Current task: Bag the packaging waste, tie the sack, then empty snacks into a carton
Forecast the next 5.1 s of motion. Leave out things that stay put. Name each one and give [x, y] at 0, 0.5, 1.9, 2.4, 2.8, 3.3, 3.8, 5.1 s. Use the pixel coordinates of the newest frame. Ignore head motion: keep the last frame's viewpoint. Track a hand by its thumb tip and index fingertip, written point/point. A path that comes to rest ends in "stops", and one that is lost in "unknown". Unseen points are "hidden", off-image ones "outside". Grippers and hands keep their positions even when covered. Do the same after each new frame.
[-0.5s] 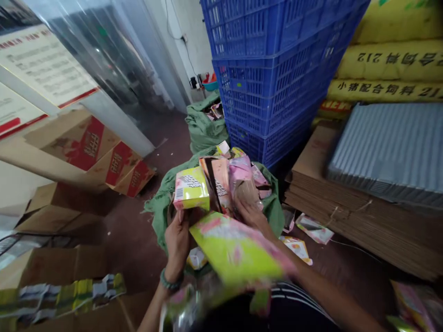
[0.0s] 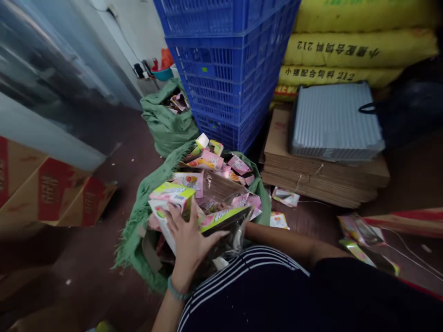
green woven sack: [194, 221] [194, 221] [216, 193] [227, 182] [227, 185] [221, 180] [222, 168] [265, 177]
bunch of lime-green and pink empty snack boxes: [204, 207] [215, 194] [212, 194] [219, 187] [219, 182] [216, 190] [212, 179] [259, 167]
left hand: [217, 230]/[187, 201] [215, 194]/[202, 183] [216, 194]/[212, 184] [231, 189]/[227, 178] [193, 198]/[174, 187] [243, 195]/[230, 176] [230, 177]/[223, 166] [297, 229]/[288, 223]

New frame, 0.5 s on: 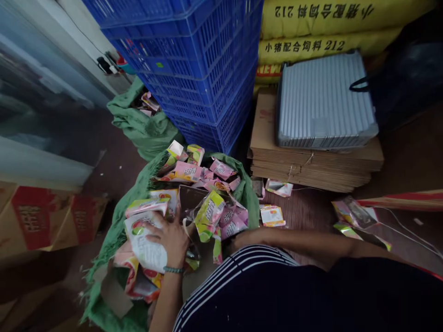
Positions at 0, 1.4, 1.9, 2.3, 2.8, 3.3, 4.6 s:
green woven sack: [173, 240] [192, 218] [198, 211] [201, 210] [191, 210] [190, 196] [242, 195]
bunch of lime-green and pink empty snack boxes: [187, 226] [189, 217] [198, 206] [187, 215] [195, 209] [191, 195] [233, 187]
left hand: [190, 219]/[176, 208] [196, 213]/[191, 201] [212, 205]/[208, 192] [162, 235]/[139, 226] [225, 210]/[210, 190] [212, 188]/[204, 176] [280, 250]/[273, 240]
right hand: [233, 236]/[230, 237] [240, 164]/[243, 166] [253, 135]/[254, 145] [254, 142]/[252, 149] [220, 155]/[226, 162] [240, 141]/[238, 144] [326, 243]/[320, 239]

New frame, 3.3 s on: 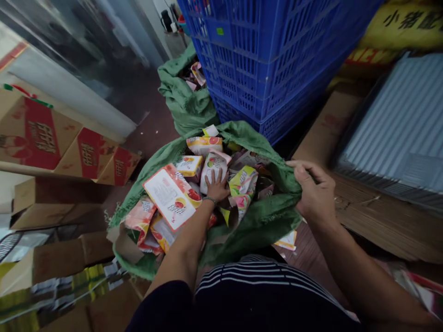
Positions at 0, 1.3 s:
green woven sack: [206, 201] [263, 221]
bunch of lime-green and pink empty snack boxes: [208, 189] [257, 210]
left hand: [231, 189]/[227, 173] [283, 293]/[277, 275]
right hand: [292, 166]/[286, 165] [341, 308]/[335, 298]

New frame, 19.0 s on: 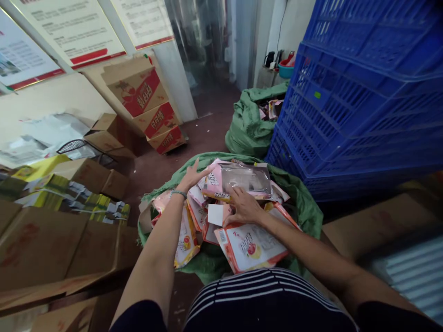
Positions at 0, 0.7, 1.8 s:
bunch of pink and orange empty snack boxes: [239, 207] [235, 206] [228, 202]
left hand: [211, 168]/[198, 158] [220, 197]/[217, 188] [217, 196]/[216, 190]
right hand: [222, 228]/[224, 187] [236, 222]/[226, 199] [228, 213]/[224, 204]

